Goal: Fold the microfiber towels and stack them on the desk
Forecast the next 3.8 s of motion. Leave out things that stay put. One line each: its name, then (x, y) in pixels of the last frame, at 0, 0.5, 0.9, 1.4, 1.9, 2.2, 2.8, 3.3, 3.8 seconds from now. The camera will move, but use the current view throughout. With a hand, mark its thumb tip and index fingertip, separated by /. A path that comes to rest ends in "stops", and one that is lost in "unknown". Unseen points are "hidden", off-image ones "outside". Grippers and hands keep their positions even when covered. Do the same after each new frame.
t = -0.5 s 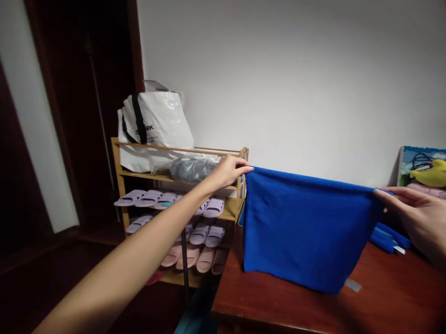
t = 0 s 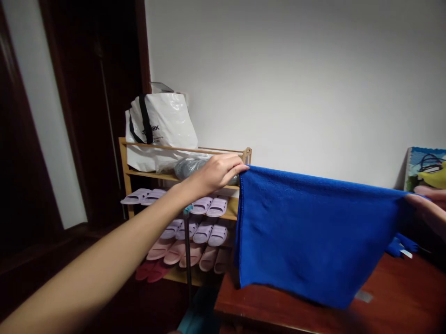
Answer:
bright blue microfiber towel: (314, 237) (303, 287) (285, 282) (282, 271) (277, 261) (277, 262) (281, 282) (284, 308) (279, 326)
dark blue towel with green trim: (276, 210) (276, 210) (276, 210) (276, 210) (276, 210) (274, 205) (276, 213) (280, 237) (279, 253)
left hand: (246, 168)/(239, 178) (233, 206)/(226, 218) (245, 225)/(239, 234) (253, 219)/(248, 226) (254, 216)/(252, 212) (267, 227)/(265, 218) (269, 238)/(265, 226) (268, 275)/(264, 253) (264, 312)/(265, 275)

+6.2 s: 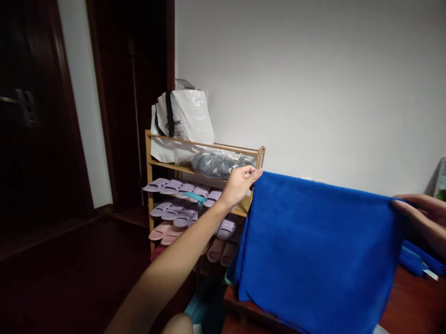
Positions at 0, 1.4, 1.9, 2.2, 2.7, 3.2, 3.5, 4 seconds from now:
bright blue microfiber towel: (317, 252) (285, 259) (289, 259) (290, 260) (292, 253) (294, 238) (291, 229) (288, 217)
dark blue towel with green trim: (233, 269) (233, 269) (257, 231) (255, 234) (254, 235) (258, 227) (258, 219) (261, 207)
left hand: (265, 171)/(259, 181) (277, 228)/(273, 219) (270, 287)/(280, 263) (270, 299)/(282, 269) (280, 285)/(285, 262) (287, 263)/(287, 246) (284, 241)/(282, 230) unknown

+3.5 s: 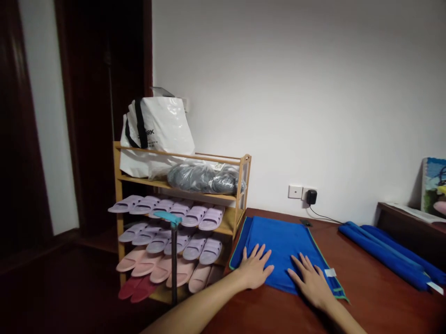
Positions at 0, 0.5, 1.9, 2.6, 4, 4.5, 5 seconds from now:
bright blue microfiber towel: (282, 249) (279, 232) stops
dark blue towel with green trim: (240, 243) (246, 225) stops
blue microfiber towel with white tag: (380, 257) (380, 257) (374, 247) (387, 300) outside (284, 317) (295, 327)
right hand: (290, 271)/(292, 255) (283, 247)/(287, 237) (397, 276)/(400, 273) (394, 321)/(409, 325) outside outside unknown

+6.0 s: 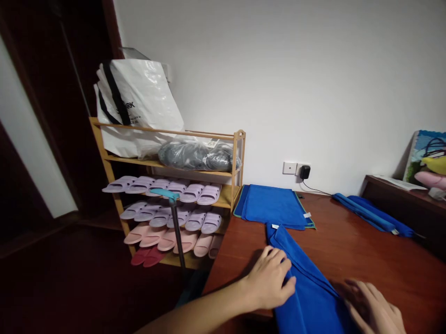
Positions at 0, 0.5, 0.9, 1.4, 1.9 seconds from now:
blue microfiber towel with white tag: (305, 286) (300, 282) (292, 283) (302, 281) (285, 282)
left hand: (293, 281)/(291, 276) (291, 269)/(291, 252) (284, 261)/(283, 251) (270, 236)/(276, 232) (235, 229)/(239, 219)

